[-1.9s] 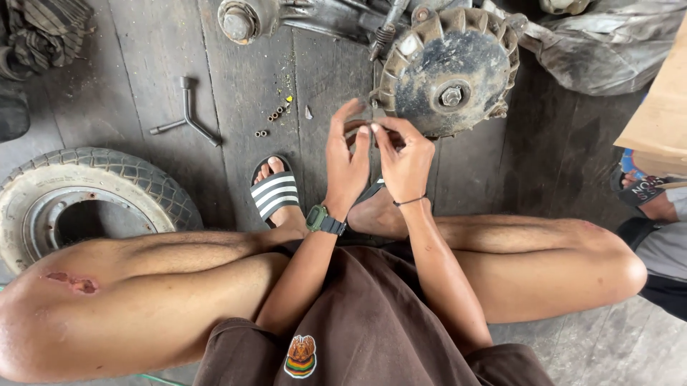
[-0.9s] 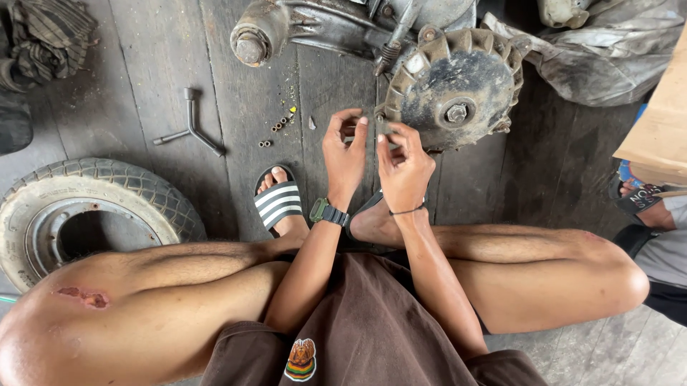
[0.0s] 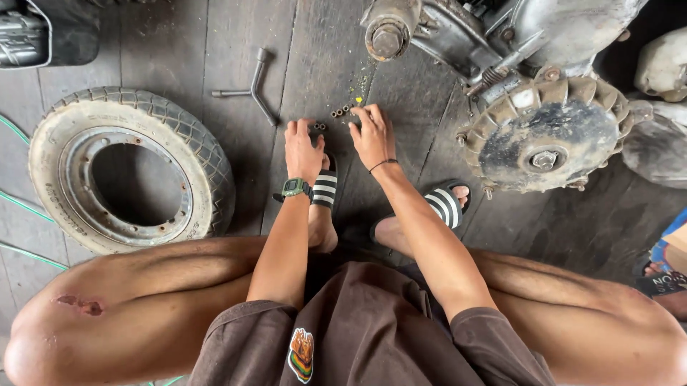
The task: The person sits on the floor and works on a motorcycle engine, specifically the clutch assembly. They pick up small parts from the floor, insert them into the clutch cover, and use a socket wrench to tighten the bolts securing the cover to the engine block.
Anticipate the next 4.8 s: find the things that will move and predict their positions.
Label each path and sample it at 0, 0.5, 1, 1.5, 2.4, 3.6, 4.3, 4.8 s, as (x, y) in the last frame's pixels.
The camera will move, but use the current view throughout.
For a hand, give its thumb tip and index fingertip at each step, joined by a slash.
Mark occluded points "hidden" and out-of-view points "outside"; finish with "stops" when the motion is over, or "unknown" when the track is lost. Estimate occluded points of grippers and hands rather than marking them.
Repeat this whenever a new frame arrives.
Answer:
bunch of small metal nuts and washers: (337, 114) (335, 122) (345, 120) (355, 127) (383, 149) hidden hidden hidden
left hand: (321, 139)/(312, 126) (341, 132)/(334, 123) (346, 133)/(345, 114) (362, 138)/(362, 126) (378, 160)/(385, 144) (484, 148)/(482, 129) (493, 146)/(489, 129) (493, 147)/(490, 129)
right hand: (351, 124)/(351, 109) (347, 122)/(346, 114) (359, 139)/(361, 134) (371, 150)/(376, 146) (392, 160)/(397, 152) (550, 220)/(561, 213) (610, 202)/(624, 205) (610, 203)/(622, 206)

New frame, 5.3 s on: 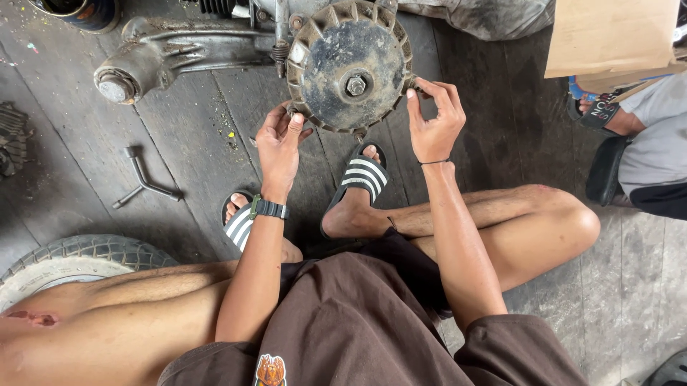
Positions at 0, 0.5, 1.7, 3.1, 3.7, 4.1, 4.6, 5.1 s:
left hand: (299, 115)/(292, 102) (300, 115)/(292, 103) (302, 113)/(295, 101) (299, 106)/(291, 96) (288, 100)/(288, 92) stops
right hand: (412, 89)/(415, 83) (410, 87)/(422, 86) (416, 91)/(421, 89) (411, 109)/(417, 100) (418, 100)/(422, 90) (408, 100)/(411, 91) (410, 95)/(413, 93) (414, 28)/(422, 14)

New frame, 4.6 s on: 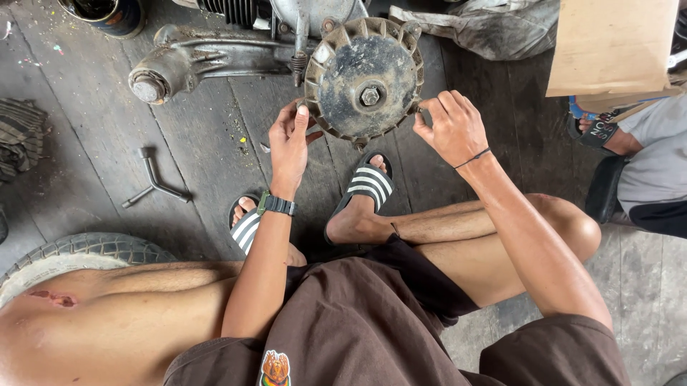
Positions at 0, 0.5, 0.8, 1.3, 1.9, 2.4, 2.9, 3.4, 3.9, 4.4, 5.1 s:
right hand: (421, 109)/(425, 107) (430, 46)/(438, 33) (419, 31)/(426, 19) (416, 26)/(418, 11) (450, 31)/(463, 24) (414, 27)/(421, 19) (418, 25)/(417, 15) (418, 32)/(421, 16) (412, 35)/(431, 3) (415, 27)/(423, 23) (417, 16)/(432, 32)

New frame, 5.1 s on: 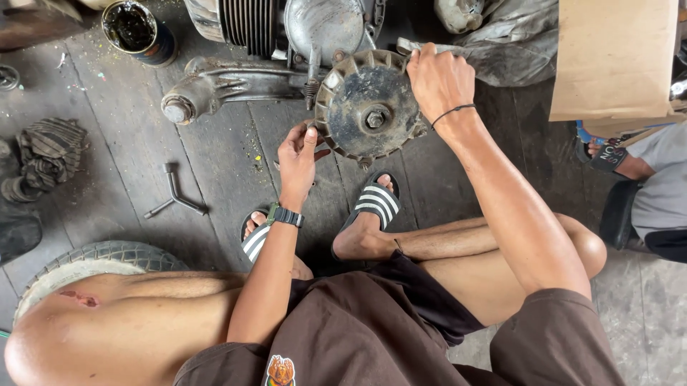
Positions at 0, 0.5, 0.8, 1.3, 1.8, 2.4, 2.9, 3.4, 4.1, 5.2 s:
Y-shaped socket wrench: (176, 198) (176, 198) (176, 198) (176, 198) (176, 198) (176, 198) (176, 198) (176, 198) (176, 198) (262, 206)
small metal nut: (415, 59) (413, 57) (412, 56) hidden hidden (413, 53) (412, 49) (411, 45) hidden hidden
left hand: (313, 130)/(315, 122) (310, 131)/(312, 123) (310, 132)/(313, 123) (313, 134)/(316, 126) (312, 133)/(315, 124) (313, 133)/(316, 126) (313, 132)/(317, 124) (315, 132)/(318, 124) (233, 174)/(235, 171) (246, 196)/(252, 195)
right hand: (418, 52)/(432, 66) (417, 63)/(434, 63) (415, 58)/(432, 63) (410, 52)/(429, 56) (414, 52)/(433, 57) (413, 57)/(432, 57) (416, 51)/(438, 51) (413, 46)/(421, 66) (296, 228)/(302, 223) (290, 218)/(285, 195)

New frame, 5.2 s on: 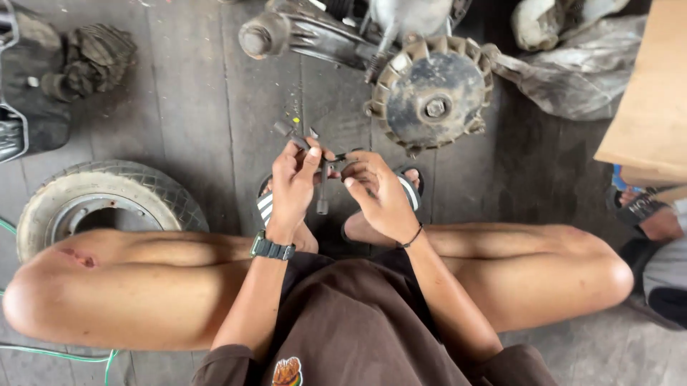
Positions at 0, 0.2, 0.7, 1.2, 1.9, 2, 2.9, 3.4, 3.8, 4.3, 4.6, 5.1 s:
Y-shaped socket wrench: (323, 160) (372, 164) (477, 157) (544, 76) (524, 57) (552, 30) (546, 71) (541, 56) (548, 26) (535, 76) (535, 73) (534, 56)
left hand: (313, 145)/(319, 145) (370, 159)/(377, 162) (457, 204)/(482, 157) (437, 96)/(398, 45) (445, 99)/(409, 51) (443, 98)/(406, 54) (442, 101)/(401, 58) (443, 101)/(402, 58) (440, 98)/(399, 59) (438, 101)/(397, 61) stops
right hand: (351, 179)/(349, 156) (394, 180)/(405, 152) (449, 179)/(493, 129) (534, 64)/(545, 57) (521, 76)/(524, 78) (524, 46)/(519, 60) (550, 59)/(550, 41) (538, 67)/(539, 33) (520, 36)/(503, 59) (540, 75)/(543, 66) (543, 65)/(544, 44) (525, 57)/(548, 52)

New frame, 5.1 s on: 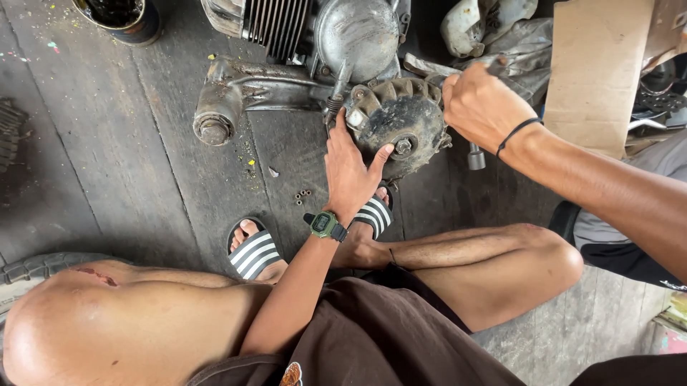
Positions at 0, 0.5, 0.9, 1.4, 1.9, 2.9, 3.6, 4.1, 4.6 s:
Y-shaped socket wrench: (472, 102) (485, 83) (472, 111) (457, 92) (499, 84) (453, 86) (449, 80) (451, 71) (447, 66)
left hand: (391, 146)/(340, 113) (390, 146)/(339, 115) (390, 147)/(339, 117) (391, 146)/(339, 118) (387, 144)/(336, 116) (389, 134)/(336, 108) (390, 128)/(335, 99) (390, 119)/(334, 91) (388, 111)/(331, 89)
right hand: (458, 92)/(478, 87) (454, 83)/(449, 109) (469, 89)/(471, 75) (453, 88)/(452, 100) (483, 71)/(490, 80) (424, 72)/(438, 54) (424, 60)/(433, 54) (420, 54)/(434, 50) (417, 53)/(428, 43)

